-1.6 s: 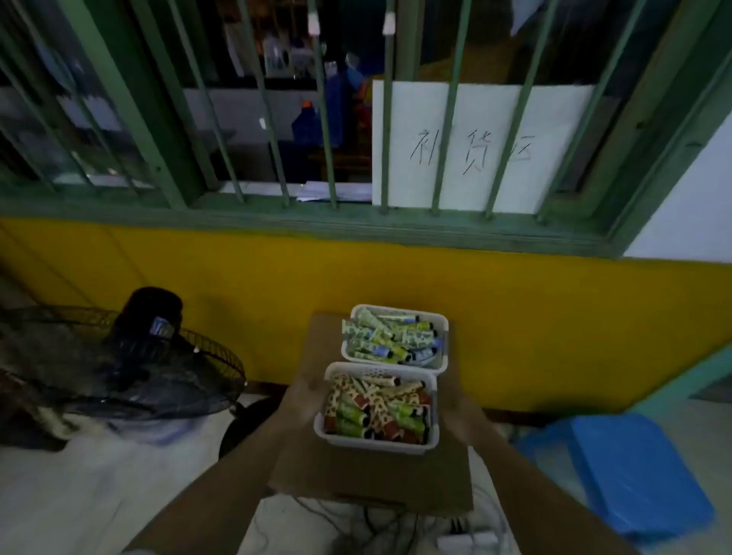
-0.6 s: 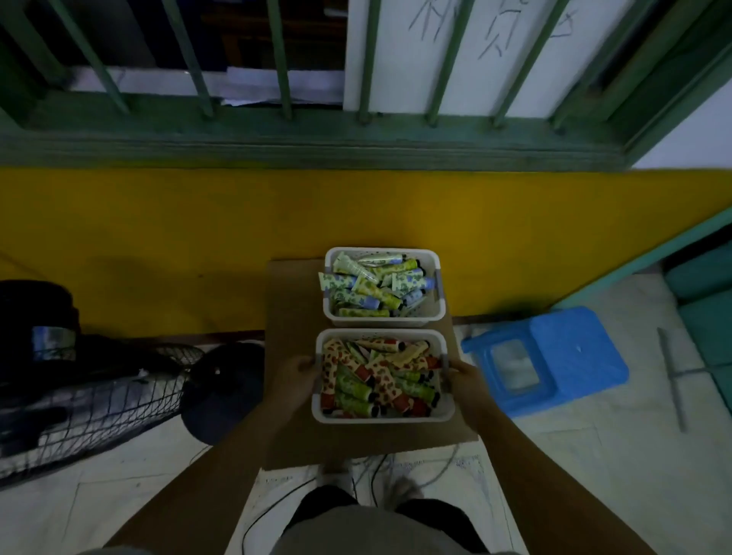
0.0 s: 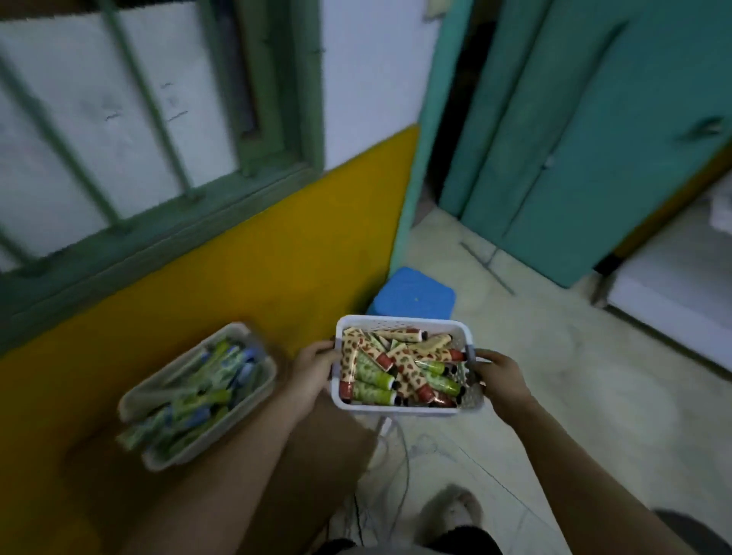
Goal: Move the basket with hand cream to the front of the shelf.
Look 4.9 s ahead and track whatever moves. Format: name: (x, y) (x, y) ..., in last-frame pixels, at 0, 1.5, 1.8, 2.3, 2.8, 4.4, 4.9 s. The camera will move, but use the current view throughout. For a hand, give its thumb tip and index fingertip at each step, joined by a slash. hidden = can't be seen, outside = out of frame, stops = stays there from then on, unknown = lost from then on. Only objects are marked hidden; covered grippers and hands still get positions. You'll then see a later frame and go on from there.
white basket of strawberry-print and green tubes: (405, 365) outside outside outside outside outside outside
left hand: (338, 355)/(346, 351) outside outside outside outside outside outside
right hand: (475, 373)/(464, 358) outside outside outside outside outside unknown

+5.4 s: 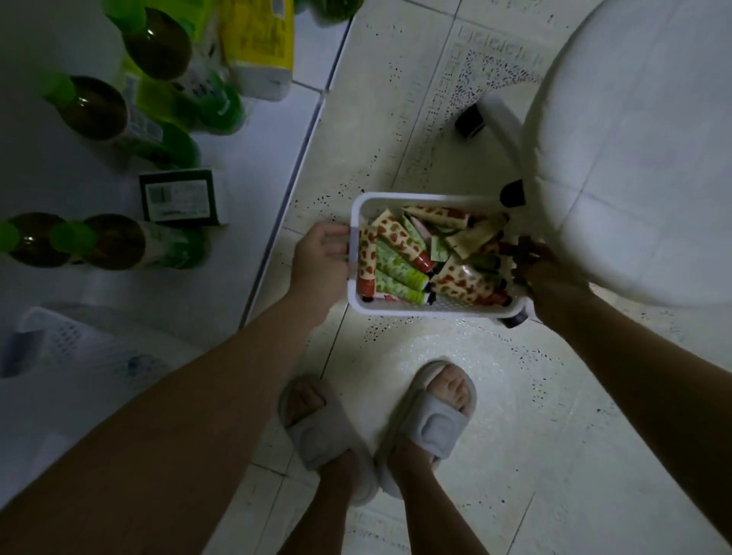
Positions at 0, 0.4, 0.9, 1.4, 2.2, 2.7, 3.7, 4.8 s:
white basket of strawberry-print and green tubes: (435, 256) (374, 285) stops
white round rolling stool: (646, 143) (684, 139) stops
left hand: (349, 269)/(350, 234) (315, 246)/(308, 242) (383, 328)/(378, 304) unknown
right hand: (513, 265)/(507, 258) (440, 317)/(432, 300) (445, 371)/(437, 349) unknown

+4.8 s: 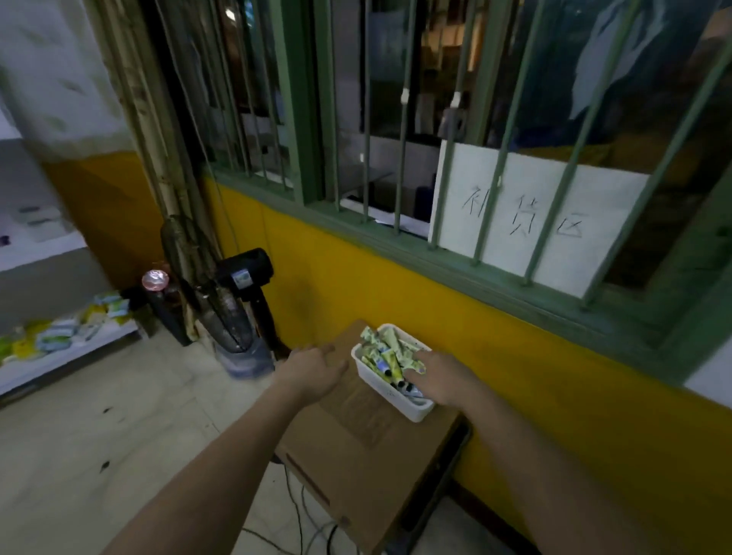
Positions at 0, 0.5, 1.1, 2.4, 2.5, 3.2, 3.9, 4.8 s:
white basket of green and blue tubes: (395, 371) (395, 371) (402, 371) (537, 513) outside hidden hidden hidden

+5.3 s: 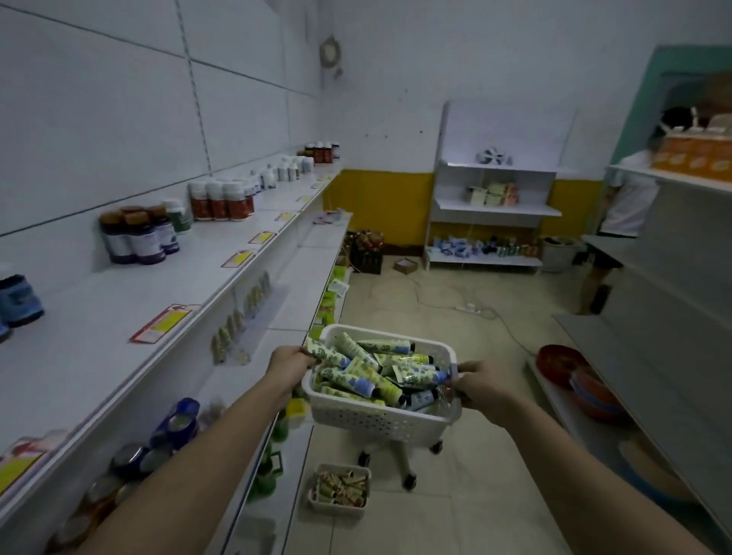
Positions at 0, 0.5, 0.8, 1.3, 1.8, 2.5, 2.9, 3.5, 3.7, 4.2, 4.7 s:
white basket of green and blue tubes: (381, 383) (380, 346) (374, 346) (344, 345) (337, 360) (335, 396) (344, 396) (349, 440) (351, 447) stops
left hand: (314, 365)/(323, 359) (340, 346)/(343, 341) (345, 356)/(344, 350) (325, 357)/(322, 356) (334, 373)/(331, 370) (342, 415)/(341, 411) (355, 415)/(349, 415) (378, 437)/(373, 438) (379, 437)/(373, 438) (366, 450)/(365, 457) (364, 469)/(358, 476)
right hand: (452, 387)/(446, 384) (425, 342)/(422, 335) (409, 328)/(407, 325) (362, 320)/(363, 318) (342, 339)/(338, 338) (331, 375)/(333, 374) (343, 376)/(345, 372) (325, 433)/(326, 437) (327, 445)/(327, 449) (349, 423)/(354, 424) (357, 445)/(361, 444)

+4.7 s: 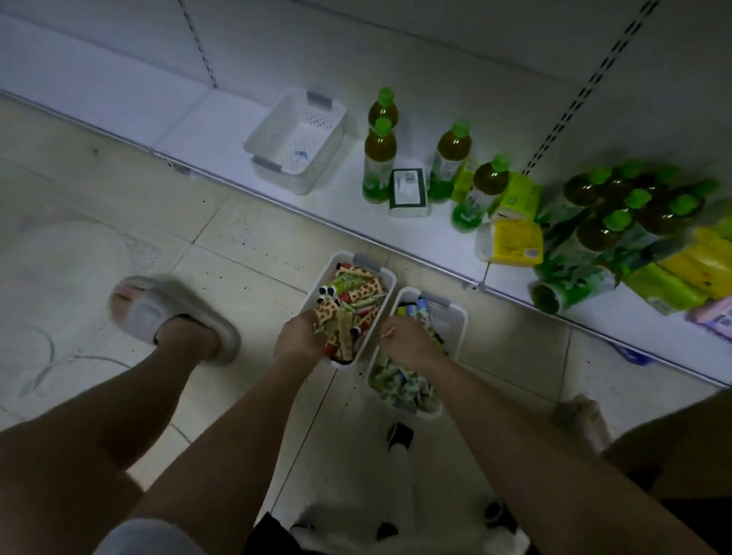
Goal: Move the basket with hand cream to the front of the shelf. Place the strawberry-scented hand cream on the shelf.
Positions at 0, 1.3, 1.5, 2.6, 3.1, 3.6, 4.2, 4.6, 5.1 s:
strawberry hand cream tube: (326, 314) (352, 282) (367, 232) outside outside outside outside outside outside
strawberry hand cream tube: hidden (363, 320) (396, 273) outside outside outside outside outside outside
left hand: (321, 333)/(318, 321) (340, 289)/(350, 273) (356, 245)/(366, 220) outside outside outside outside outside outside
right hand: (381, 339)/(383, 350) (372, 286)/(367, 291) (395, 222)/(385, 217) unknown

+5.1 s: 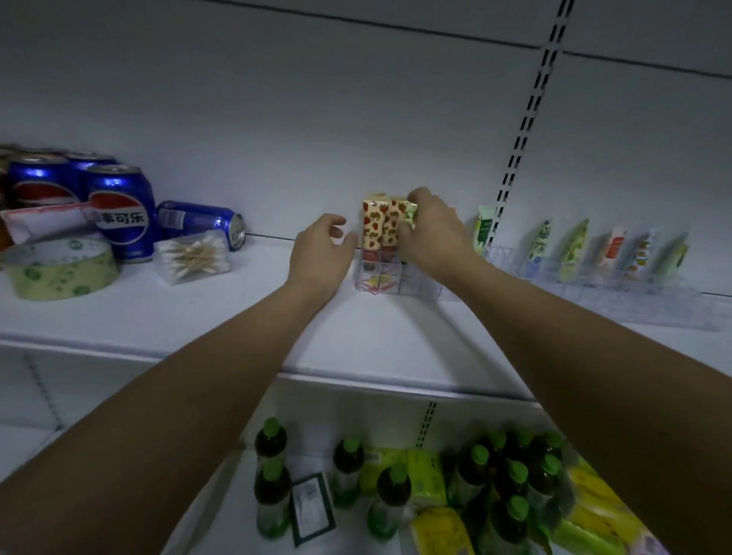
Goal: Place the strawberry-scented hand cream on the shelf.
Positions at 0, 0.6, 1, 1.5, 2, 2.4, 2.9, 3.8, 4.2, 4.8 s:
strawberry hand cream tube: hidden hidden outside outside outside outside outside outside (299, 496) (348, 272)
strawberry hand cream tube: hidden hidden hidden outside outside outside outside outside (368, 487) (422, 260)
left hand: (353, 229)/(343, 217) (330, 393)/(335, 369) outside outside outside outside outside outside (310, 469)/(314, 442) (351, 264)/(346, 255)
right hand: (400, 218)/(407, 198) (378, 380)/(375, 365) outside outside outside outside outside outside outside/(341, 498) (412, 258)/(407, 251)

